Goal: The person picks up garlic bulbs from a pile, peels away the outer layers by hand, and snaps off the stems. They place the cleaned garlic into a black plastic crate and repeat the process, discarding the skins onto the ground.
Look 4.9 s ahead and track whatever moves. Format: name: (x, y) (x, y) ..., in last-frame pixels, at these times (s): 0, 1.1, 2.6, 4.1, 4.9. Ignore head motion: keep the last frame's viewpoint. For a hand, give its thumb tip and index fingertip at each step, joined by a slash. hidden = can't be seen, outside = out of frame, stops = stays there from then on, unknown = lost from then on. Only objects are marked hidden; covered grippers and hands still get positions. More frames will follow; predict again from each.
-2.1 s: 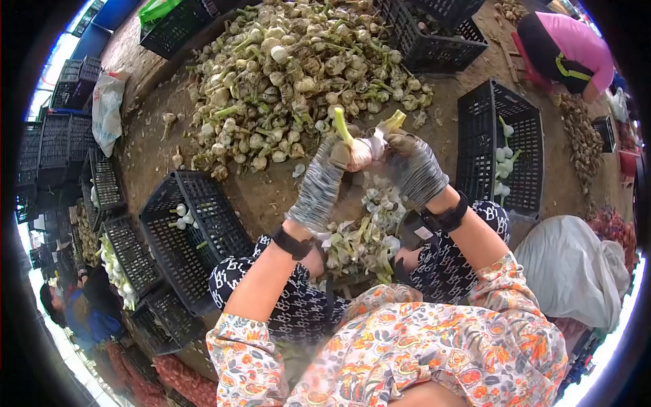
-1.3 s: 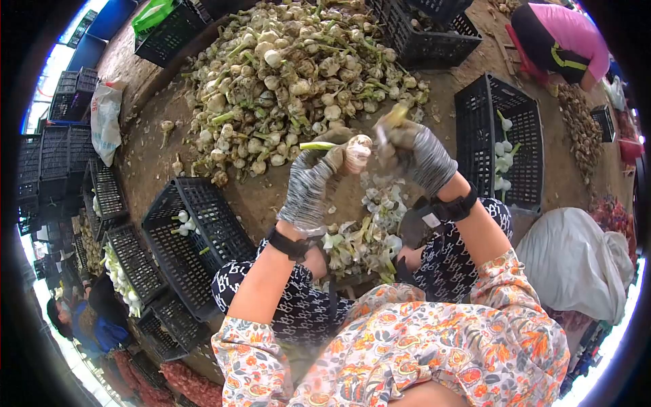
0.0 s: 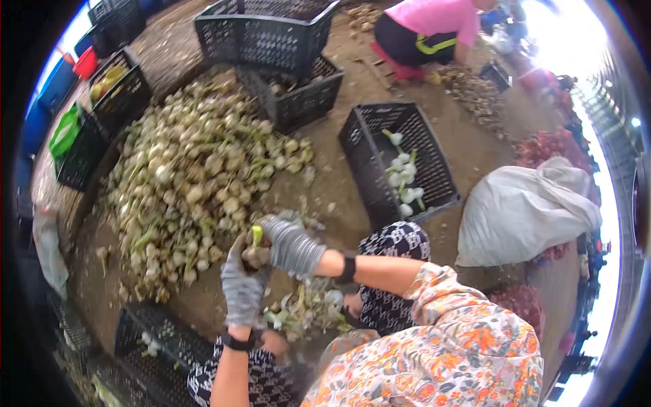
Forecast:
pinkish garlic bulb with green stem: (255, 252) (246, 249) (247, 261) (245, 245) (247, 240)
left hand: (268, 260)/(249, 238) (260, 265)/(234, 236) (215, 243)/(239, 246) (230, 258)/(230, 233) (242, 248)/(237, 242)
right hand: (255, 249)/(261, 234) (253, 239)/(249, 232) (256, 266)/(246, 250) (264, 219)/(260, 200) (263, 238)/(255, 229)

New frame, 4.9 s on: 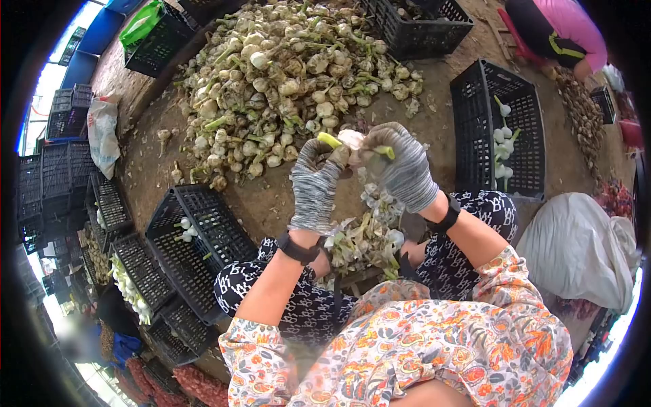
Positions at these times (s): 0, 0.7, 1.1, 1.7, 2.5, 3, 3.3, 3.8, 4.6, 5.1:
pinkish garlic bulb with green stem: (350, 144) (353, 148) (363, 150) (347, 151) (321, 159) (170, 251) (202, 249) stops
brownish garlic bulb with yellowed stem: hidden hidden hidden hidden hidden hidden hidden (314, 158) (332, 153) (341, 150)
left hand: (344, 151)/(339, 143) (344, 158)/(340, 144) (354, 159)/(349, 145) (325, 147)/(335, 141) (286, 164)/(299, 158) (162, 245)/(171, 225) (225, 177)/(234, 174) (332, 177)/(303, 140) (342, 168)/(326, 135) (338, 165)/(332, 133)
right hand: (373, 148)/(370, 134) (398, 130)/(398, 109) (388, 138)/(391, 126) (431, 193)/(399, 184) (355, 154)/(347, 150) (359, 142)/(365, 136) (351, 131)/(357, 126) (321, 147)/(324, 127) (360, 147)/(352, 132) (365, 141)/(356, 137)

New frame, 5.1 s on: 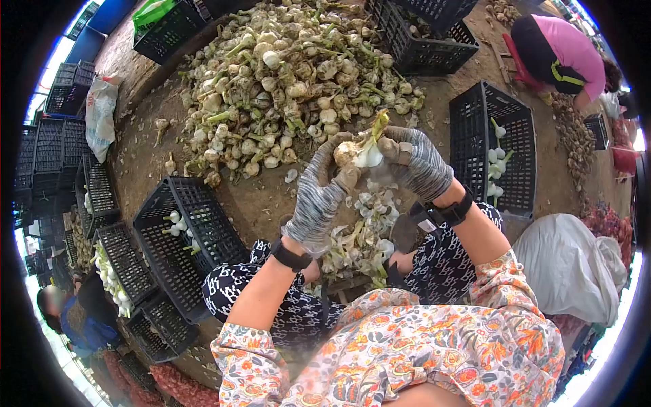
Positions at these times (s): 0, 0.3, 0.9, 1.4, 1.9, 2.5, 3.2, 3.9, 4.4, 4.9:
brownish garlic bulb with yellowed stem: (356, 154) (348, 155) (351, 160) (354, 165) (384, 118) hidden hidden hidden hidden hidden
small garlic bulb with stem: hidden hidden hidden hidden hidden hidden (321, 133) (347, 158) (344, 152) (333, 164)
left hand: (355, 167)/(347, 136) (344, 164)/(345, 139) (332, 159)/(345, 141) (328, 151)/(351, 147) (342, 170)/(342, 164) (340, 169)/(334, 155) (317, 159)/(294, 141) (358, 176)/(341, 141) (346, 163)/(333, 138) (310, 145)/(332, 160)
right hand: (380, 147)/(369, 143) (381, 136)/(371, 137) (373, 166)/(363, 145) (371, 176)/(364, 148) (394, 114)/(386, 113) (345, 96)/(351, 100) (329, 123)/(329, 120) (360, 149)/(359, 143) (361, 142)/(358, 138) (359, 172)/(350, 158)

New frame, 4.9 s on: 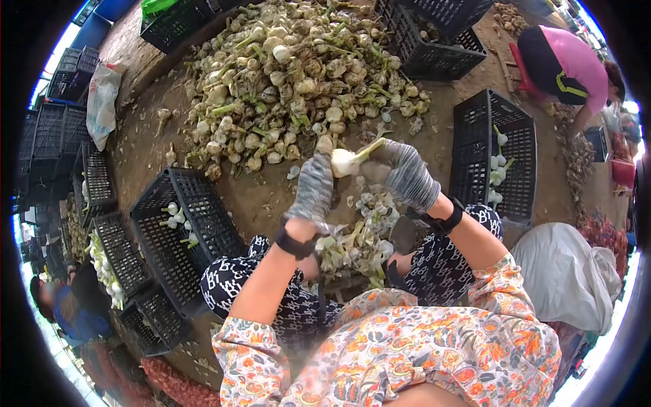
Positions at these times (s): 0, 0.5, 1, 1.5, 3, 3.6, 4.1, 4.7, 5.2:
small garlic bulb with stem: (344, 162) (356, 161) (367, 153) (370, 166) (163, 239) hidden hidden hidden hidden
white garlic bulb with green stem: hidden hidden hidden hidden hidden hidden (339, 162) (357, 167) (354, 163)
left hand: (321, 142)/(342, 158) (362, 163)/(355, 146) (358, 163)/(356, 141) (347, 168)/(361, 157) (159, 229)/(166, 218) (284, 168)/(280, 159) (351, 183)/(334, 141) (368, 186)/(351, 143) (352, 170)/(353, 146)
right hand: (369, 171)/(361, 157) (377, 160)/(367, 146) (387, 155)/(375, 146) (394, 136)/(380, 136) (364, 152)/(369, 142) (346, 122)/(348, 125) (363, 147)/(362, 142) (375, 157)/(373, 151) (369, 152)/(370, 142)

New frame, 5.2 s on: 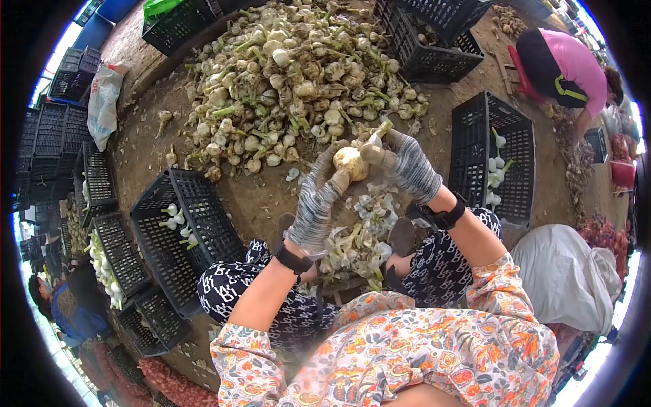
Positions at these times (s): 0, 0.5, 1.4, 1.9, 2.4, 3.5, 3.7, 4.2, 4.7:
white garlic bulb with green stem: (350, 163) (338, 167) (354, 169) (363, 182) (328, 152) hidden hidden hidden hidden
white garlic bulb with long green stem: hidden hidden hidden hidden hidden hidden (314, 148) (333, 158) (337, 159)
left hand: (347, 169)/(349, 146) (310, 154)/(337, 157) (343, 162)/(343, 151) (348, 179)/(350, 168) (306, 153)/(314, 149) (264, 170)/(268, 168) (297, 174)/(274, 161) (354, 175)/(330, 140) (352, 179)/(333, 143)
right hand: (365, 152)/(366, 142) (363, 172)/(357, 157) (380, 163)/(367, 159) (383, 149)/(374, 159) (388, 171)/(380, 157) (330, 137)/(328, 134) (320, 138)/(318, 139) (344, 150)/(347, 135) (353, 151)/(352, 141)

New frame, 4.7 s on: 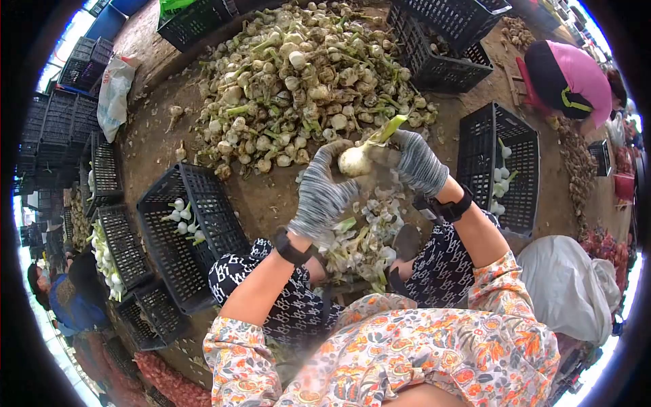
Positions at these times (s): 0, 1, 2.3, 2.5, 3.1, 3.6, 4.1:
white garlic bulb with long green stem: (355, 161) (362, 170) (327, 140) (336, 145) (187, 205) hidden hidden
left hand: (370, 180)/(352, 145) (369, 163)/(356, 148) (307, 136)/(312, 139) (313, 140)/(315, 140) (169, 208)/(184, 194) (213, 160)/(226, 154) (342, 169)/(327, 140)
right hand: (371, 154)/(370, 145) (376, 162)/(370, 151) (366, 170)/(369, 148) (358, 156)/(361, 140) (379, 168)/(381, 165) (363, 143)/(368, 141) (353, 152)/(357, 136)

